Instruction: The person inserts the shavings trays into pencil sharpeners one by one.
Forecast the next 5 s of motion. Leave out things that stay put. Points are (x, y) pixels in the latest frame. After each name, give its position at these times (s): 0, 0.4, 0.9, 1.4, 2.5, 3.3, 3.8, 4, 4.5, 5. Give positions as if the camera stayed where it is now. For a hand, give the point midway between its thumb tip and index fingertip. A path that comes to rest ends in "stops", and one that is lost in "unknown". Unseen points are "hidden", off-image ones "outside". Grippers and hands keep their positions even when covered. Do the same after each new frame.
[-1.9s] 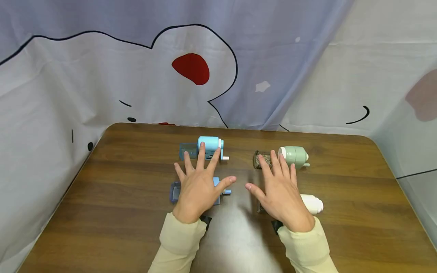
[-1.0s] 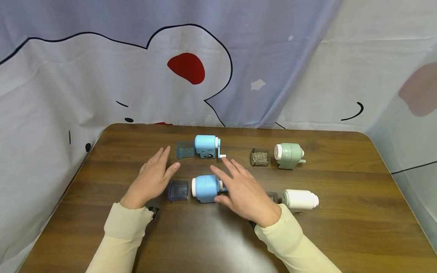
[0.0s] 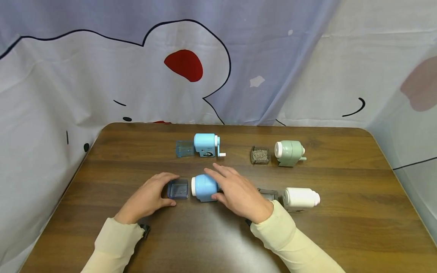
dark blue transparent shavings tray: (178, 190) (179, 189) (182, 190) (185, 190) (190, 190) (191, 190) hidden hidden hidden hidden
left hand: (177, 187) (178, 188) (180, 190) (186, 189) (193, 190) (198, 188) (199, 186) stops

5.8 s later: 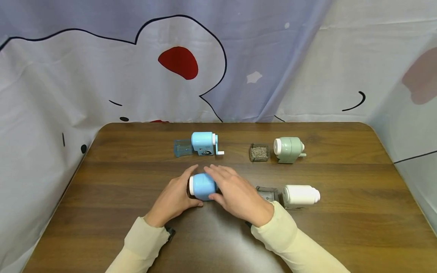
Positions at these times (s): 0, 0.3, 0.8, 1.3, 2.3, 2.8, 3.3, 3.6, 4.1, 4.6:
left hand: (199, 183) (197, 180) (212, 172) (256, 184) (258, 194) (258, 194) (261, 195) (264, 196) (268, 197) (271, 199)
right hand: (206, 180) (215, 178) (249, 173) (276, 179) (284, 190) (285, 195) stops

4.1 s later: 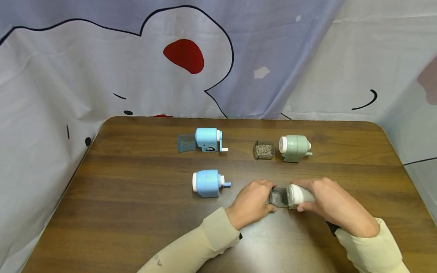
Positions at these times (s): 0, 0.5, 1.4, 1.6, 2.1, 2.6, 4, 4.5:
grey transparent shavings tray: (279, 197) (281, 197) (283, 197) (283, 196) (284, 197) (285, 198) stops
left hand: (273, 197) (275, 198) (280, 200) (280, 200) (282, 201) (284, 200) stops

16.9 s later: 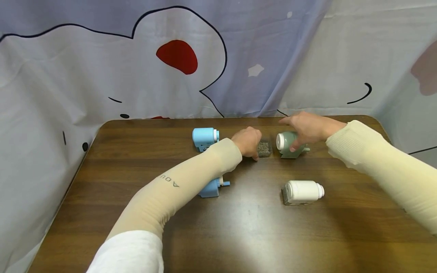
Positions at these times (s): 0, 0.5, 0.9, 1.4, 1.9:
brown tray filled with shavings: (264, 149) (265, 148) (268, 149) (270, 148) (272, 148)

